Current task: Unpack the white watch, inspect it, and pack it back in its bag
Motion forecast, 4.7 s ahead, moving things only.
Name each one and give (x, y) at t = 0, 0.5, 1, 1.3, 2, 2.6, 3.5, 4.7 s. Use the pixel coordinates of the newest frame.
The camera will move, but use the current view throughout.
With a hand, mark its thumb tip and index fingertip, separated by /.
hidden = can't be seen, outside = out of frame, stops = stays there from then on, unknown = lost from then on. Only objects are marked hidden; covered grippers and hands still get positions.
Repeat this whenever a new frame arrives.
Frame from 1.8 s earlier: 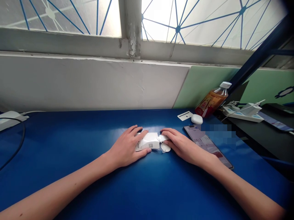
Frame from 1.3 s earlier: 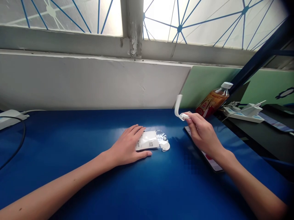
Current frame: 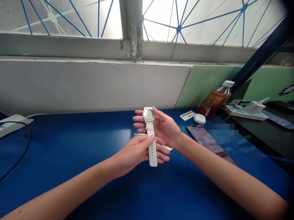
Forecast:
left hand: (159, 135)/(167, 144) (157, 133)/(164, 144) (158, 136)/(165, 145) (159, 136)/(163, 144) (159, 137)/(168, 147) (159, 138)/(167, 147) (160, 141)/(169, 146) (160, 136)/(163, 140)
right hand: (152, 108)/(138, 112) (154, 106)/(139, 111) (155, 108)/(140, 110) (153, 113)/(139, 112) (147, 115)/(137, 113) (150, 113)/(141, 111) (155, 108)/(142, 110) (149, 110)/(143, 117)

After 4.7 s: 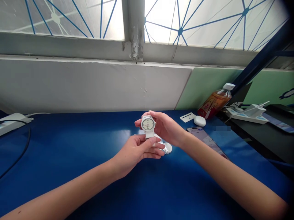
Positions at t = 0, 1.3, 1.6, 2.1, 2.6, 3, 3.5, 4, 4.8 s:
white wristwatch: (148, 125) (149, 126) (150, 134) (162, 147) (176, 134) (173, 137) (168, 140) (165, 141) hidden
clear plastic bag with white card and round tag: (159, 144) (159, 144) (159, 144) (159, 144) (153, 143) stops
left hand: (160, 137)/(163, 141) (155, 134)/(157, 136) (146, 138)/(150, 131) (151, 149)/(156, 142) (154, 151)/(152, 135) stops
right hand: (149, 111)/(143, 119) (148, 113)/(142, 121) (156, 129)/(154, 123) (164, 147)/(160, 143) (181, 132)/(176, 133) (176, 133)/(173, 136) (169, 137)/(168, 137) (172, 137)/(167, 135) (174, 135)/(172, 125)

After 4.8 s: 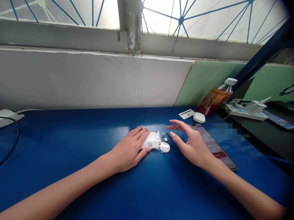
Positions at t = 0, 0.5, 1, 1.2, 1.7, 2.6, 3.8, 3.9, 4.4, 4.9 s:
white wristwatch: hidden hidden hidden hidden hidden hidden hidden hidden (170, 143) (159, 144)
clear plastic bag with white card and round tag: (151, 141) (151, 141) (151, 141) (151, 141) (150, 141) (151, 141) (155, 140) (156, 142) (172, 145) (164, 151)
right hand: (172, 132)/(170, 121) (169, 136)/(164, 131) (165, 145)/(158, 138) (163, 149)/(156, 139) (161, 147)/(155, 138) (160, 148)/(153, 140) (167, 138)/(158, 132) (166, 139)/(160, 135) (177, 128)/(177, 132) (169, 130)/(165, 136)

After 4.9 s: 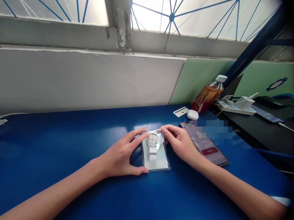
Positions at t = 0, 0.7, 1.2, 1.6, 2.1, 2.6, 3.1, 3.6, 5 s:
white wristwatch: (153, 144) (148, 142) (146, 140) (144, 141) (145, 141) (147, 136) (149, 140) (149, 142) hidden
clear plastic bag with white card and round tag: (155, 151) (149, 148) (148, 146) (146, 147) (146, 147) (145, 141) (144, 141) (145, 143) (144, 139)
left hand: (146, 170)/(151, 135) (146, 166)/(147, 132) (143, 167)/(145, 132) (140, 166)/(145, 132) (142, 167)/(144, 130) (137, 149)/(141, 129) (140, 146)/(139, 130) (143, 161)/(139, 133) (138, 147)/(140, 127)
right hand: (162, 129)/(159, 135) (158, 164)/(151, 130) (158, 163)/(152, 129) (160, 159)/(153, 127) (158, 164)/(151, 131) (158, 144)/(154, 128) (159, 147)/(155, 127) (160, 152)/(155, 129) (158, 139)/(154, 140)

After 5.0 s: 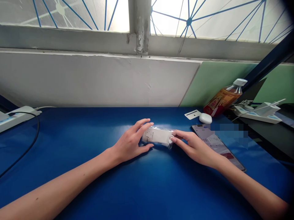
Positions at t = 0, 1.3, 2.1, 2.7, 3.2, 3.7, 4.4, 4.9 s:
clear plastic bag with white card and round tag: (158, 136) (157, 142) (157, 143) (157, 144) (158, 144) (158, 144) (157, 144) (156, 142)
left hand: (151, 144)/(155, 125) (157, 157)/(152, 136) (156, 157)/(155, 136) (154, 155)/(154, 137) (154, 155)/(155, 137) (154, 155)/(155, 138) (153, 154)/(154, 137) (153, 150)/(155, 131)
right hand: (172, 138)/(166, 139) (172, 151)/(166, 130) (171, 143)/(162, 133) (171, 145)/(162, 133) (172, 145)/(162, 134) (172, 146)/(161, 134) (176, 142)/(165, 135) (173, 143)/(166, 139)

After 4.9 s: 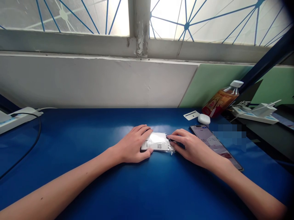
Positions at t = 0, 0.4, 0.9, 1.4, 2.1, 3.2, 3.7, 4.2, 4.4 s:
white wristwatch: hidden hidden hidden hidden hidden (171, 140) (183, 122) (184, 120) (178, 126)
left hand: (152, 150)/(155, 131) (154, 149)/(155, 134) (154, 149)/(155, 135) (154, 149)/(154, 134) (154, 150)/(155, 134) (153, 149)/(154, 135) (152, 147)/(152, 134) (152, 139)/(149, 113) (154, 138)/(155, 116)
right hand: (172, 143)/(166, 139) (172, 144)/(165, 132) (168, 147)/(165, 145) (169, 145)/(168, 141) (168, 147)/(165, 138) (171, 145)/(166, 139) (187, 123)/(181, 118) (189, 122)/(186, 115) (182, 128)/(178, 122)

